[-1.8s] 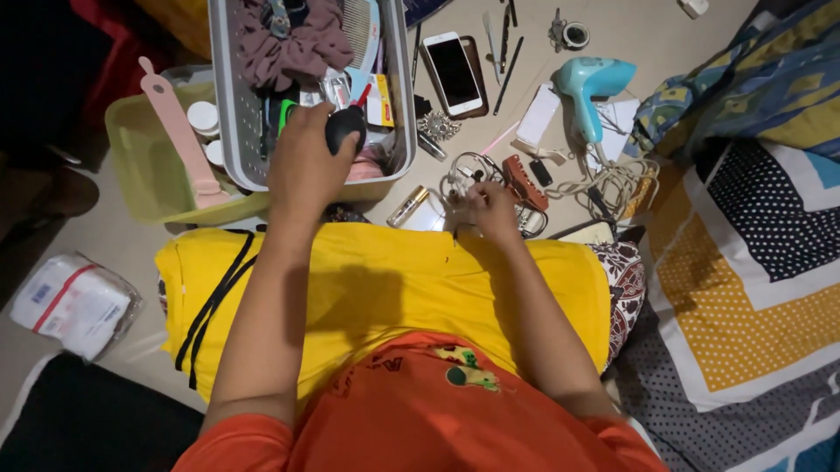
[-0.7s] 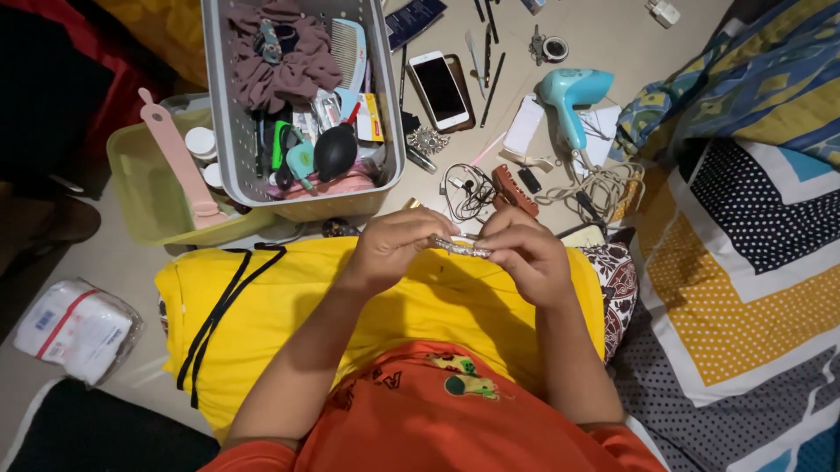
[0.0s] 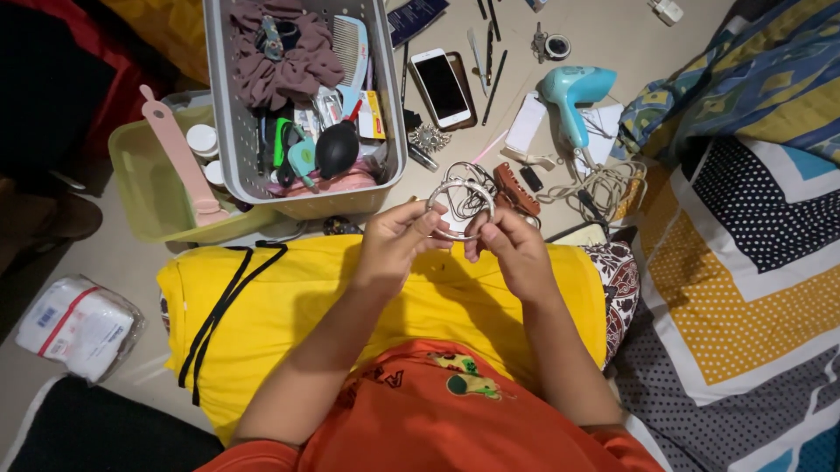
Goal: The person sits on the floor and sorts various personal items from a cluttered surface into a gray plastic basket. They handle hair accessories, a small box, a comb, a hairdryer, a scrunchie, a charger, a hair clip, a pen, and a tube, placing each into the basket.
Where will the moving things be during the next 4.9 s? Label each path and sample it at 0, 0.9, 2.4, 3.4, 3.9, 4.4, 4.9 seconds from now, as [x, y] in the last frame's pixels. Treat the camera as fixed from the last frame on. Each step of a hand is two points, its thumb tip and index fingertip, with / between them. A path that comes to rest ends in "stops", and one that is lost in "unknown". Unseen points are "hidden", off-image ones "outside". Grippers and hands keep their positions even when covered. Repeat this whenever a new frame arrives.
silver bangle: [459, 210] [455, 225] [443, 229] [449, 249] [459, 247] [469, 257] [471, 244]
left hand: [433, 214]/[444, 209] [474, 264]/[454, 189] [445, 234]/[441, 229] [453, 255]/[445, 256] [467, 292]/[461, 238] [467, 294]/[455, 223] [472, 293]/[457, 203]
right hand: [488, 228]/[472, 235] [482, 232]/[471, 246] [462, 244]/[455, 255] [474, 258]/[469, 266] [471, 282]/[495, 262] [476, 293]/[529, 272] [472, 279]/[523, 253]

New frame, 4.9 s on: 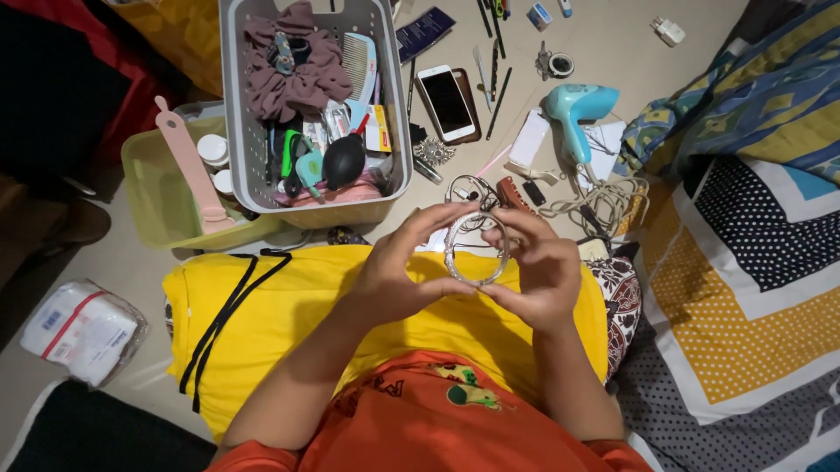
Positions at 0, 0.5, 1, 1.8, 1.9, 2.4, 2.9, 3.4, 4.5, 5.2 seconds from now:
silver bangle: [476, 249] [473, 229] [465, 220] [432, 220] stops
silver rhinestone brooch: [509, 232] [509, 232] [509, 232] [509, 232] [509, 232] [499, 237] [535, 211] [491, 205] [320, 142] [295, 142]
black wired earphones: [472, 191] [472, 191] [472, 191] [472, 191] [472, 191] [472, 191] [472, 191] [472, 191] [474, 201] [539, 185]
short white USB cable: hidden hidden hidden [463, 192] [463, 192] [463, 192] [463, 192] [463, 192] [463, 192] [477, 226]
left hand: [476, 299]/[463, 209] [461, 235]/[472, 206] [440, 221]/[457, 202] [426, 217]/[421, 221] [428, 218]/[422, 221] [424, 215]/[419, 218] [444, 217]/[447, 211] [489, 199]/[478, 185] [300, 143]/[303, 123] [267, 154]/[275, 119]
right hand: [476, 286]/[528, 261] [499, 241]/[480, 211] [491, 231]/[475, 216] [538, 218]/[539, 212] [530, 230]/[523, 227] [513, 227]/[520, 235] [546, 204]/[547, 201] [496, 221]/[503, 217] [494, 206]/[487, 203] [547, 193]/[541, 201]

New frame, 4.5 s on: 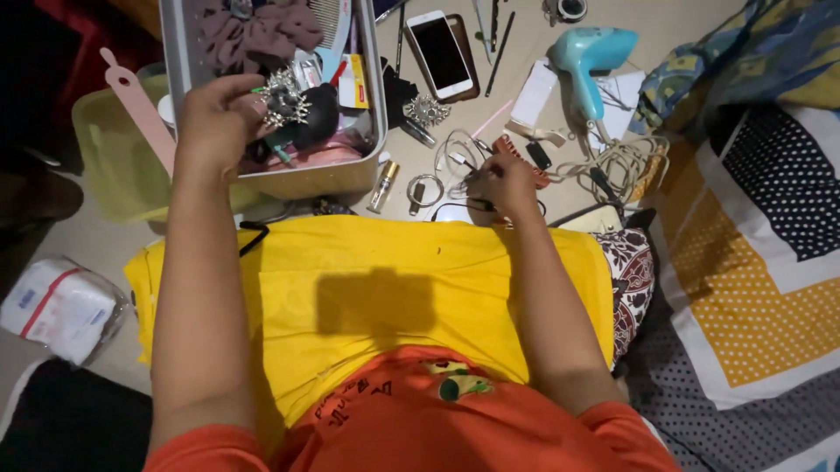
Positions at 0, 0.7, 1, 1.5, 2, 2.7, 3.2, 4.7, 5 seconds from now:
silver rhinestone brooch: [282, 101] [257, 102] stops
black wired earphones: [466, 168] [535, 146] [538, 154] [521, 162] [544, 140] [515, 145] [475, 149] [205, 32] [284, 81]
short white USB cable: [458, 160] [469, 196] [476, 220] [459, 229] [454, 221] [445, 207] [445, 207] [431, 204] [452, 200]
left hand: [258, 102]/[262, 79] [226, 117]/[233, 76] [237, 110]/[226, 76] [467, 213]/[459, 156] [432, 180]/[449, 187] [408, 148]/[422, 133] [412, 147]/[417, 127] outside [295, 71]/[287, 49]
right hand: [488, 173]/[481, 170] [543, 155]/[536, 165] [553, 163]/[552, 176] [525, 174]/[517, 175] [570, 145]/[566, 151] [532, 152]/[531, 152] [501, 165]/[496, 161] [442, 211]/[437, 198] [468, 190]/[454, 180]

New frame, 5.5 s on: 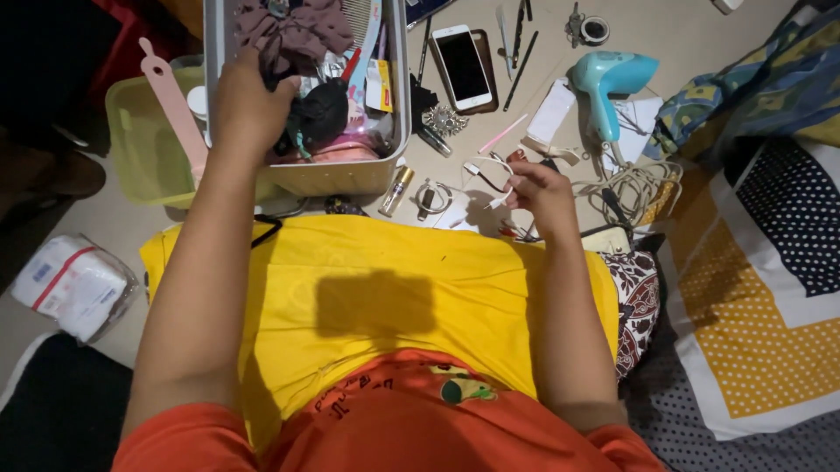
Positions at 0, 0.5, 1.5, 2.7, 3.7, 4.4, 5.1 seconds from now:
black wired earphones: [273, 72] [260, 105] stops
short white USB cable: [496, 178] [500, 175] [348, 126] [314, 105] stops
AV cable with yellow and red plugs, bunched with a white spool: [518, 231] [518, 231] [518, 231] [524, 228] [492, 216] [491, 200] [497, 217]
left hand: [294, 76]/[269, 55] [372, 153]/[368, 118] [341, 161]/[348, 138] [309, 113]/[286, 72] [434, 217]/[446, 208] [438, 218]/[446, 196] [486, 240]/[457, 171]
right hand: [514, 179]/[508, 164] [520, 180]/[514, 163] [587, 160]/[590, 156] [512, 193]/[507, 182] [479, 231]/[484, 213] [503, 185]/[506, 167] [508, 211]/[503, 186]

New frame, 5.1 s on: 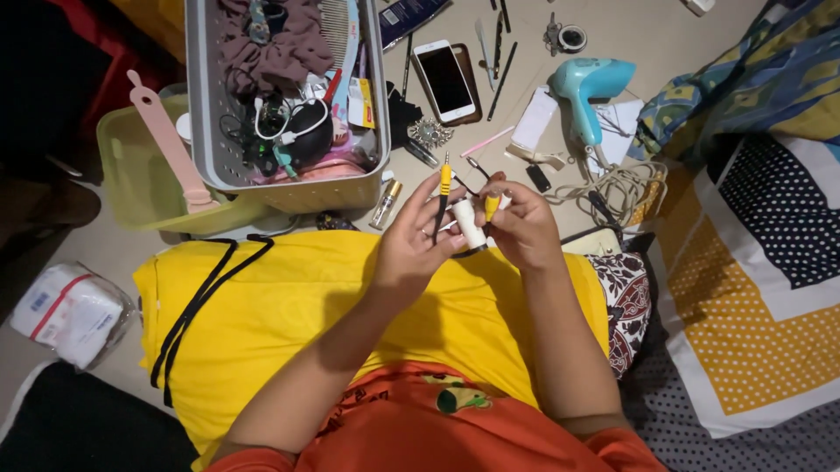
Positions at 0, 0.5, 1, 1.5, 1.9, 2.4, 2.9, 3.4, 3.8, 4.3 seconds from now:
AV cable with yellow and red plugs, bunched with a white spool: [465, 219] [458, 221] [454, 219] [424, 225] [297, 117] [349, 117] stops
short black USB cable with silver plugs: [472, 174] [472, 174] [472, 174] [472, 174] [472, 174] [472, 174] [465, 171] [460, 183] [441, 191] [447, 237]
brown hair claw clip: [496, 182] [496, 182] [496, 182] [496, 182] [496, 182] [490, 200] [510, 198] stops
left hand: [465, 244]/[435, 178] [467, 252]/[448, 192] [453, 240]/[446, 191] [446, 244]/[433, 215] [345, 145]/[328, 104] [349, 127]/[346, 105] [370, 150]/[379, 134] [405, 220]/[415, 211] [424, 224]/[423, 208] [429, 238]/[445, 221]
right hand: [489, 215]/[483, 190] [480, 234]/[480, 205] [464, 223]/[469, 195] [438, 226]/[440, 197] [458, 209]/[454, 191] [505, 173]/[503, 163] [460, 190]/[459, 181] [458, 209]/[462, 208] [480, 189]/[474, 183] [464, 255]/[466, 243]

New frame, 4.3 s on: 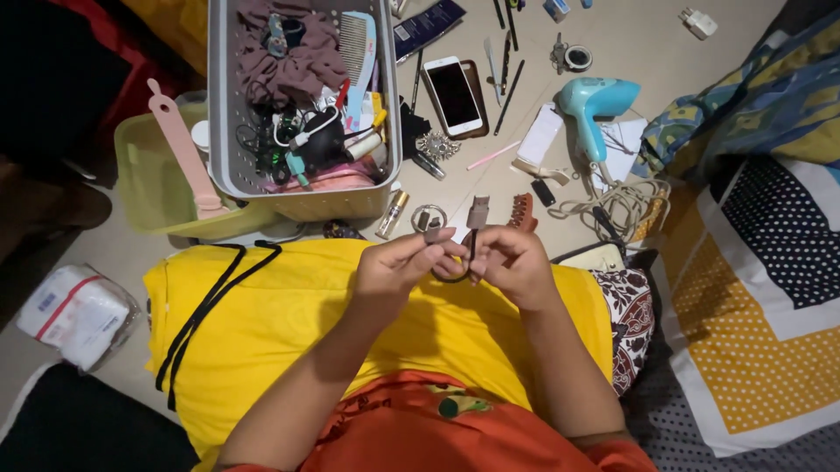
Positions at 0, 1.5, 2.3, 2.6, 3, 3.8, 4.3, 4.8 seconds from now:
short black USB cable with silver plugs: [459, 249] [475, 263] [470, 258] [462, 254] [423, 234] hidden hidden hidden
dark slim cosmetic tube: [428, 165] [428, 165] [428, 165] [428, 165] [428, 165] [428, 165] [424, 166] [459, 185]
left hand: [436, 249]/[452, 233] [456, 284]/[477, 271] [454, 276]/[466, 265] [450, 262]/[446, 255] [410, 236]/[411, 231] [328, 177]/[327, 147] [331, 176]/[334, 159] [353, 172]/[359, 157]
right hand: [469, 266]/[472, 254] [462, 256]/[455, 248] [449, 256]/[449, 246] [442, 254]/[434, 242] [430, 264]/[422, 224] [452, 213]/[449, 206] [430, 180]/[436, 177] [478, 215]/[452, 209]

